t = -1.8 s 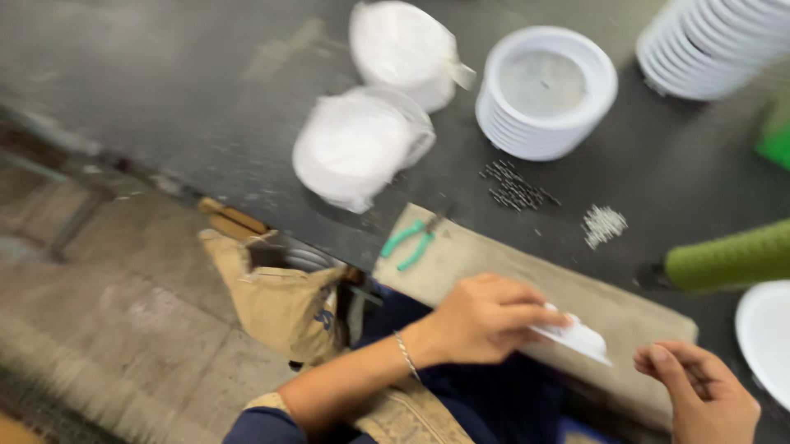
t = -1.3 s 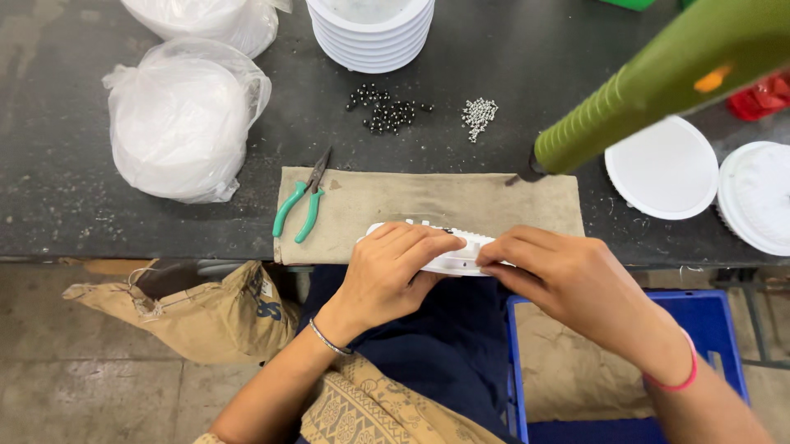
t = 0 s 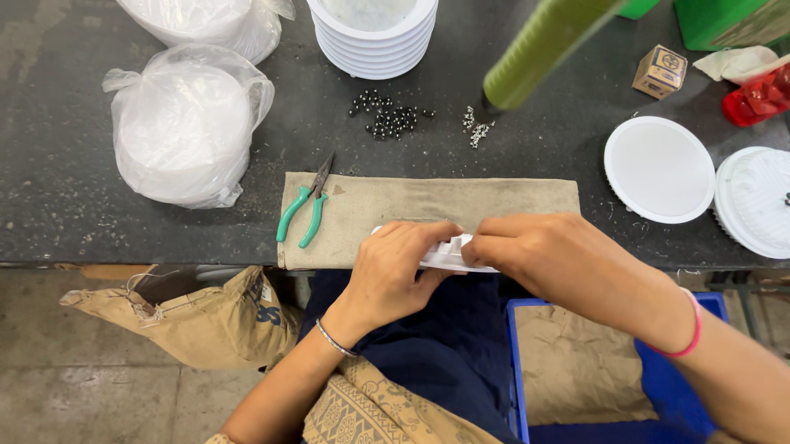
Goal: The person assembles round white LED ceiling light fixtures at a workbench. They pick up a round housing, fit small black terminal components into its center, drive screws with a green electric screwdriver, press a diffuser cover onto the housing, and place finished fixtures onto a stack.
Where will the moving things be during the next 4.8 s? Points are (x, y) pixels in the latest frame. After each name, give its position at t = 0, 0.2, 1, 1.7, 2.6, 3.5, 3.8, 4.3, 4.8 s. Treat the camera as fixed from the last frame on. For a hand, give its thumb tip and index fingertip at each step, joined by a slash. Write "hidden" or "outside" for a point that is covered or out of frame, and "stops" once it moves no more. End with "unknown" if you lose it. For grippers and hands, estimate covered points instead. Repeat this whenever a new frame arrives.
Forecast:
round white LED fixture: (447, 253) (461, 242) (475, 232) (462, 237) (459, 224) (440, 219) (454, 244) (477, 267) (556, 251)
green electric screwdriver: (549, 43) (549, 43) (676, 165) (675, 175) (682, 113) (642, 35) outside stops
left hand: (451, 267)/(453, 229) (447, 256)/(451, 218) (454, 248)/(472, 214) (449, 252)/(464, 224) (463, 240)/(462, 187) (418, 227)/(413, 195) (417, 211)/(414, 192) (437, 233)/(443, 211) (501, 288)/(565, 289)
right hand: (499, 266)/(475, 255) (523, 245)/(508, 225) (679, 133)/(662, 164) (653, 141)/(640, 177) (580, 146)/(596, 173) (552, 112)/(558, 81) (550, 208)/(513, 196) (555, 238)/(523, 229) (615, 271)/(581, 253)

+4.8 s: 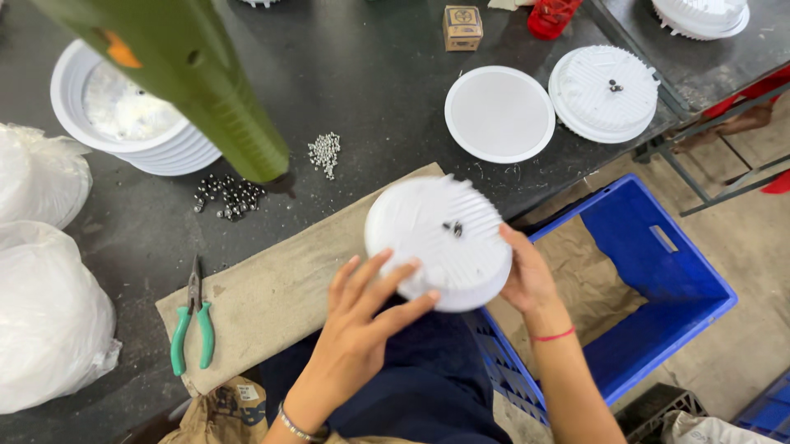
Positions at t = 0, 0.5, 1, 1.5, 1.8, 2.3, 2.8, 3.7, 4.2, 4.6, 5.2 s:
round white LED fixture: (438, 243) (512, 144) (506, 106) (470, 117) stops
round white light housing: (123, 101) (123, 101) (123, 101) (123, 101) (123, 101) (152, 71) (132, 88) (259, 334) (320, 303) (349, 269) (341, 255)
left hand: (388, 312)/(431, 289) (325, 405)/(342, 383) (341, 379)/(338, 379) (372, 348)/(371, 335) (291, 263)/(287, 251) (127, 101)/(123, 107) (93, 110)/(63, 110) (163, 335)/(199, 303) (250, 318)/(262, 344) (288, 288)/(289, 273) (342, 316)/(274, 259)
right hand: (506, 227)/(477, 223) (552, 164)/(539, 151) (545, 120)/(554, 124) (540, 133)/(558, 116) (412, 174)/(413, 156) (410, 169)/(407, 162) (409, 167)/(406, 162) (346, 315)/(331, 308) (382, 257)/(366, 256) (402, 251)/(391, 236) (398, 244)/(396, 220)

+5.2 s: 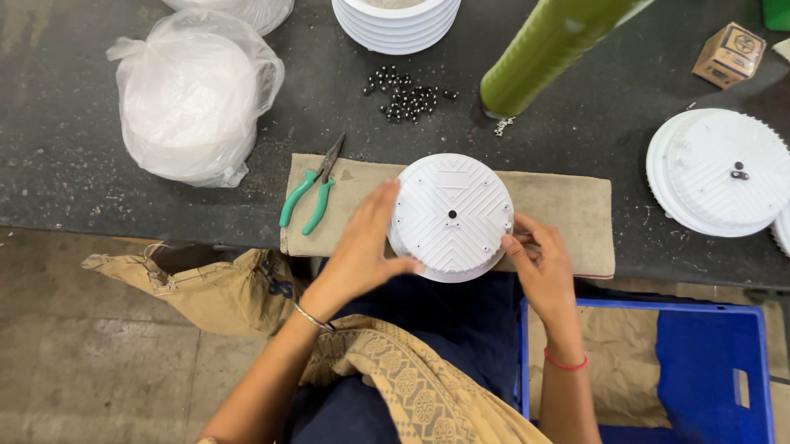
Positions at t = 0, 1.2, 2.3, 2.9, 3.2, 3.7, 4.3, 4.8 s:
green electric screwdriver: (549, 52) (660, 146) (705, 231) (686, 226) (687, 224) (653, 191) (589, 173) (580, 159)
small black terminal clip: hidden hidden hidden (453, 204) (456, 207) (464, 212) (467, 211) (471, 207)
left hand: (418, 271)/(394, 183) (373, 136)/(372, 123) (439, 195)/(443, 186) (450, 220)/(454, 208) (440, 222)/(455, 206) (438, 240)/(462, 210) (442, 241)/(464, 209) (451, 235)/(469, 207)
right hand: (505, 239)/(516, 216) (627, 113)/(645, 127) (638, 203)/(647, 218) (623, 201)/(635, 212) (625, 199)/(636, 210) (571, 176)/(576, 189) (519, 159)/(530, 167) (520, 157)/(529, 165)

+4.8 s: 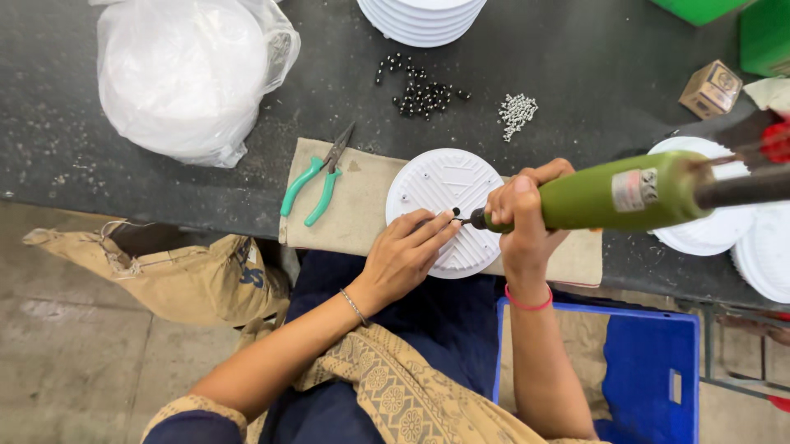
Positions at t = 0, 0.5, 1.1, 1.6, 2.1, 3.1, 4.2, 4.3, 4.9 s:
green electric screwdriver: (599, 197) (617, 222) (584, 187) (626, 206) (763, 83) stops
round white light housing: (449, 212) (449, 212) (449, 212) (449, 212) (442, 230) (469, 227) (473, 205) stops
small black terminal clip: (458, 221) (460, 222) (460, 222) (460, 222) (445, 232) hidden hidden hidden hidden
left hand: (434, 249)/(457, 222) (451, 269)/(426, 200) (450, 277)/(422, 193) (425, 284)/(404, 250) (398, 269)/(403, 258) (407, 264)/(423, 260) (380, 188)/(404, 174) (320, 127)/(331, 106) (259, 107)/(247, 97)
right hand: (521, 179)/(530, 189) (537, 178)/(544, 190) (521, 175)/(527, 183) (548, 185)/(545, 177) (547, 195)/(524, 186) (510, 228)/(516, 213) (543, 196)/(537, 193) (555, 195)/(544, 195) (546, 201)/(539, 198)

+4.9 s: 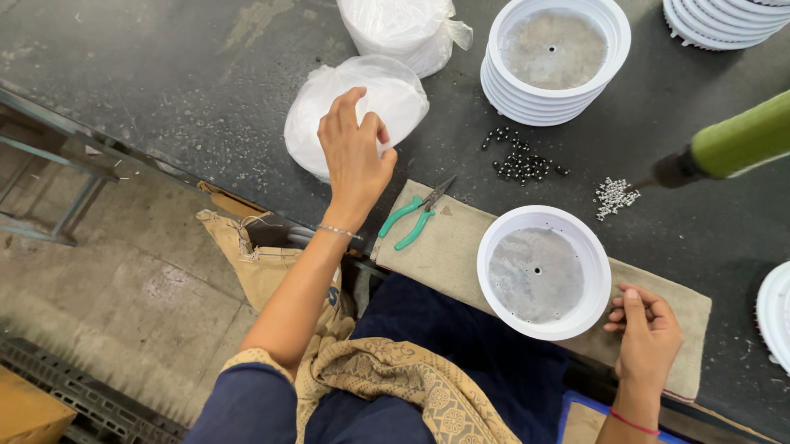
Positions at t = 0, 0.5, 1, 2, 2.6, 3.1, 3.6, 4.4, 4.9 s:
white diffuser cover: (364, 117) (405, 157) (478, 263) (511, 304) (509, 306) (536, 282) stops
left hand: (385, 152)/(379, 144) (397, 163)/(386, 151) (416, 237)/(410, 217) (437, 273)/(450, 261) (445, 276)/(465, 248) (489, 263)/(495, 234) (494, 258)/(498, 225) (469, 254)/(478, 230) (470, 260)/(476, 237)
right hand: (632, 291)/(625, 286) (631, 290)/(625, 283) (508, 302)/(521, 275) (575, 348)/(580, 322) (571, 359)/(580, 345) (596, 324)/(595, 310) (588, 324)/(594, 310) (589, 353)/(600, 340) (558, 338)/(571, 325)

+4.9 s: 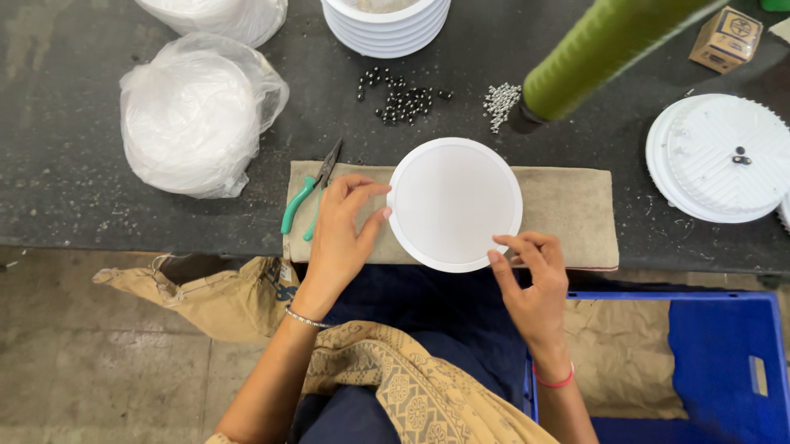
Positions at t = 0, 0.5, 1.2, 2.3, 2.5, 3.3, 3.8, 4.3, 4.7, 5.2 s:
round white light housing: (454, 205) (456, 201) (441, 241) (430, 245) (427, 247) (425, 250) (424, 252) (423, 252) (423, 253) (422, 246)
white diffuser cover: (454, 205) (456, 201) (441, 241) hidden hidden hidden hidden hidden hidden hidden
left hand: (388, 214)/(385, 190) (408, 131)/(408, 121) (428, 215)/(393, 180) (416, 278)/(433, 254) (418, 278)/(430, 255) (425, 278)/(425, 261) (430, 285)/(420, 264) (419, 282)/(421, 264) (417, 282)/(420, 266) (412, 270)/(425, 255)
right hand: (492, 253)/(500, 236) (519, 265)/(522, 241) (508, 285)/(513, 257) (457, 269)/(455, 238) (454, 271)/(451, 240) (451, 274)/(449, 244) (448, 276)/(447, 245) (446, 276)/(445, 246) (446, 277)/(444, 246) (448, 266)/(447, 234)

